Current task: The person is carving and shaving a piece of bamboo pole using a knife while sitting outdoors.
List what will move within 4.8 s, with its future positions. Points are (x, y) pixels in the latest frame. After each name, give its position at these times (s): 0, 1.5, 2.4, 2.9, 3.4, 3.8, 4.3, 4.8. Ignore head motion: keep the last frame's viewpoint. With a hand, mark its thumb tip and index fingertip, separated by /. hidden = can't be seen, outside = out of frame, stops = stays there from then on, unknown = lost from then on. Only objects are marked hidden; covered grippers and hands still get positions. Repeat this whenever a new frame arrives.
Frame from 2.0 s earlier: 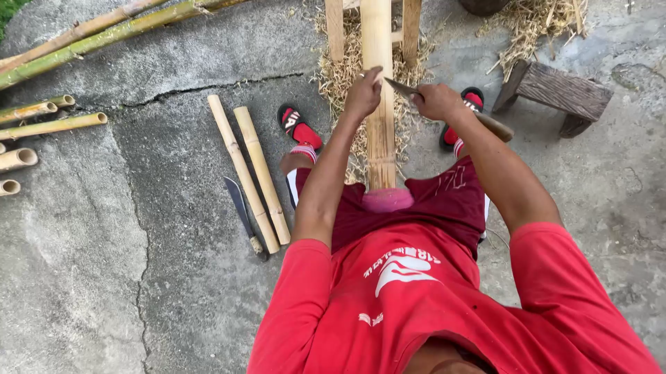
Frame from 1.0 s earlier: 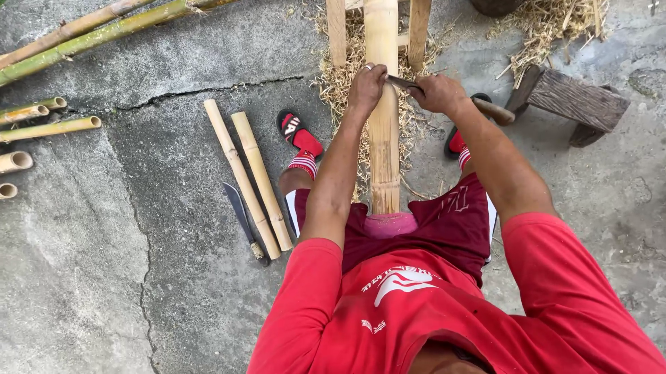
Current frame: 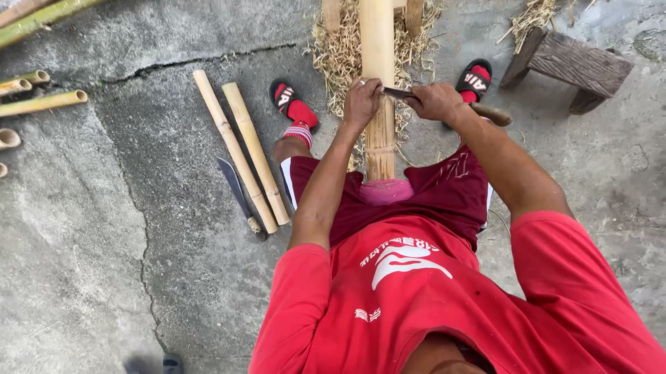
knife with wooden handle: (444, 104) (446, 118) (445, 95) (445, 124) (445, 153) (446, 130) (445, 79) (444, 102)
left hand: (382, 86)/(380, 83) (376, 110)/(375, 108) (379, 77)/(370, 83) (380, 113)/(374, 115) (379, 142)/(373, 147) (378, 117)/(378, 113) (372, 65)/(375, 62) (373, 92)/(376, 86)
right hand: (406, 101)/(416, 99) (405, 118)/(417, 117) (405, 92)/(416, 86) (406, 125)/(417, 122) (405, 152)/(416, 149) (407, 130)/(417, 128) (401, 78)/(415, 77) (403, 103)/(416, 100)

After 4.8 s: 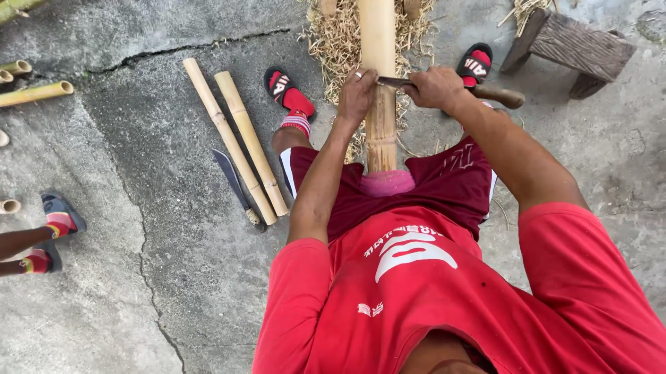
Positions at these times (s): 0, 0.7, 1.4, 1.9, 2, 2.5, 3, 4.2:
knife with wooden handle: (448, 88) (448, 121) (451, 101) (454, 65) (453, 70) (454, 98) (450, 124) (449, 84)
left hand: (374, 78)/(378, 72) (378, 113)/(378, 106) (377, 87)/(374, 94) (375, 55)/(373, 59) (377, 64)/(375, 63) (383, 94)/(378, 96) (385, 121)/(376, 118) (380, 76)/(373, 83)
right hand: (406, 89)/(419, 86) (405, 121)/(417, 118) (406, 99)/(416, 99) (402, 66)/(416, 61) (402, 73)/(416, 69) (403, 102)/(419, 98) (404, 126)/(416, 121) (403, 86)/(418, 83)

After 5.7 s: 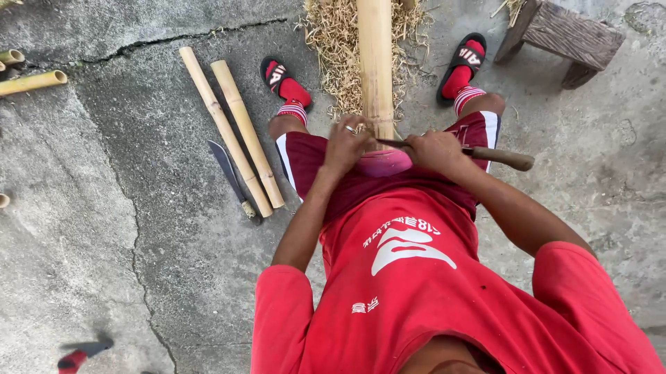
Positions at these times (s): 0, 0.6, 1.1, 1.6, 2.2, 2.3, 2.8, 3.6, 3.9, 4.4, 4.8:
knife with wooden handle: (454, 151) (456, 55) (454, 23) (451, 60) (451, 94) (451, 97) (449, 121) (450, 52) (448, 56) (449, 88) (448, 97)
left hand: (372, 143)/(370, 137) (375, 45)/(371, 49) (371, 16)/(365, 18) (373, 54)/(367, 55) (375, 82)/(371, 84) (374, 92)/(372, 89) (372, 117)/(368, 121) (371, 44)/(365, 52) (368, 47)/(368, 45) (371, 75)/(371, 75) (373, 91)/(372, 84)
right hand: (406, 148)/(414, 145) (401, 57)/(419, 58) (396, 26)/(410, 24) (397, 66)/(413, 65) (398, 98)/(414, 94) (398, 101)/(413, 97) (396, 123)/(412, 120) (396, 53)/(412, 54) (392, 57)/(409, 56) (393, 89)/(410, 84) (394, 99)/(411, 95)

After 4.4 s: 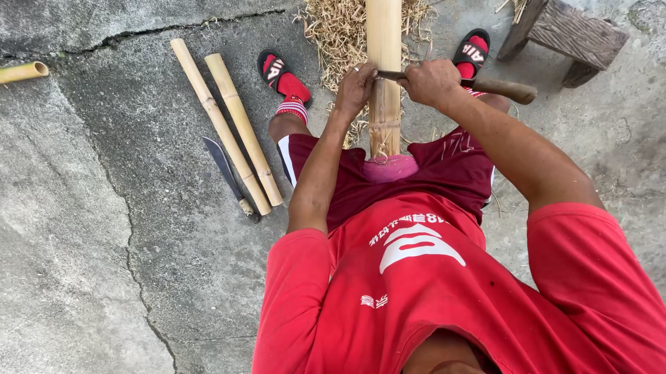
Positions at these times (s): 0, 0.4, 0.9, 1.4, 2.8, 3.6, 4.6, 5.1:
knife with wooden handle: (456, 83) (455, 93) (457, 107) (454, 144) (457, 81) (449, 142) (448, 55) (452, 75)
left hand: (376, 69)/(376, 69) (378, 86)/(377, 78) (376, 99)/(379, 94) (376, 136)/(376, 133) (379, 73)/(376, 71) (376, 140)/(375, 132) (368, 44)/(371, 41) (373, 66)/(373, 67)
right hand: (400, 84)/(416, 79) (400, 94)/(417, 90) (404, 108)/(419, 105) (403, 149)/(408, 145) (399, 88)/(414, 83) (399, 147)/(409, 141) (391, 54)/(407, 50) (395, 80)/(411, 75)

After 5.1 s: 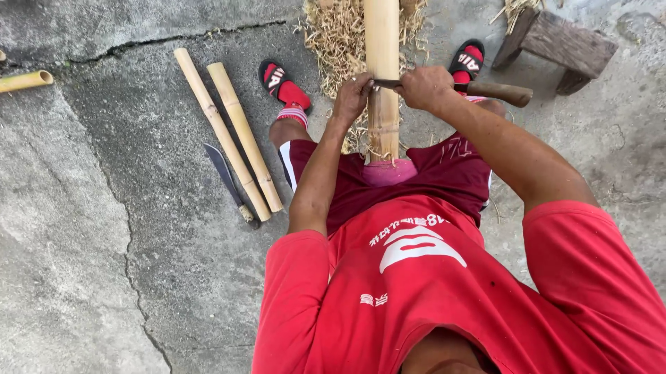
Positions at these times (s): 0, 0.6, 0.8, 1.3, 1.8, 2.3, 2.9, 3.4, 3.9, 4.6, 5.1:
knife with wooden handle: (452, 87) (454, 118) (454, 132) (453, 122) (450, 45) (443, 76) (446, 103) (448, 121) (444, 160) (436, 169) (412, 171)
thick shaved bamboo pole: (383, 76) (383, 76) (383, 76) (383, 76) (383, 76) (383, 76) (383, 76) (383, 76) (383, 76) (377, 54) (374, 42)
left hand: (373, 79)/(374, 80) (377, 111)/(376, 109) (375, 129)/(377, 125) (376, 114)/(376, 114) (369, 37)/(370, 33) (367, 70)/(368, 68) (369, 94)/(369, 92) (373, 116)/(372, 112) (370, 156)/(371, 150) (394, 139)/(385, 115) (393, 134)/(385, 111)
right hand: (396, 92)/(411, 88) (399, 122)/(413, 116) (399, 139)/(411, 134) (402, 123)/(414, 122) (393, 49)/(410, 47) (389, 80)/(406, 78) (391, 105)/(406, 101) (393, 123)/(409, 119) (396, 166)/(407, 161) (413, 169)/(424, 143) (486, 310)/(365, 174)

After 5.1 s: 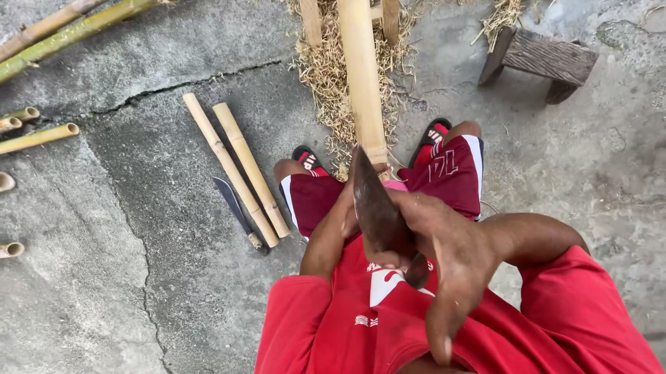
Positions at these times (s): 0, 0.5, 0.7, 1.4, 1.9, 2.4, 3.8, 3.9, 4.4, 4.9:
knife with wooden handle: (387, 223) (390, 185) (414, 157) (444, 142) (429, 93) (431, 72) (425, 121) (425, 125) (429, 166) (425, 79)
left hand: (389, 165)/(380, 144) (385, 154)/(351, 143) (388, 151)/(349, 138) (383, 131)/(349, 116) (342, 105)/(342, 109) (360, 59)/(359, 62) (362, 116)/(362, 118) (361, 117)/(361, 120) (362, 170)/(361, 169) (352, 76)/(354, 77)
right hand: (457, 354)/(349, 225) (467, 286)/(357, 197) (439, 227)/(384, 155) (456, 92)/(441, 105) (393, 80)/(405, 82) (385, 71)/(392, 70) (385, 125)/(396, 121) (385, 129)/(394, 125) (389, 175)/(395, 168) (380, 80)/(390, 78)

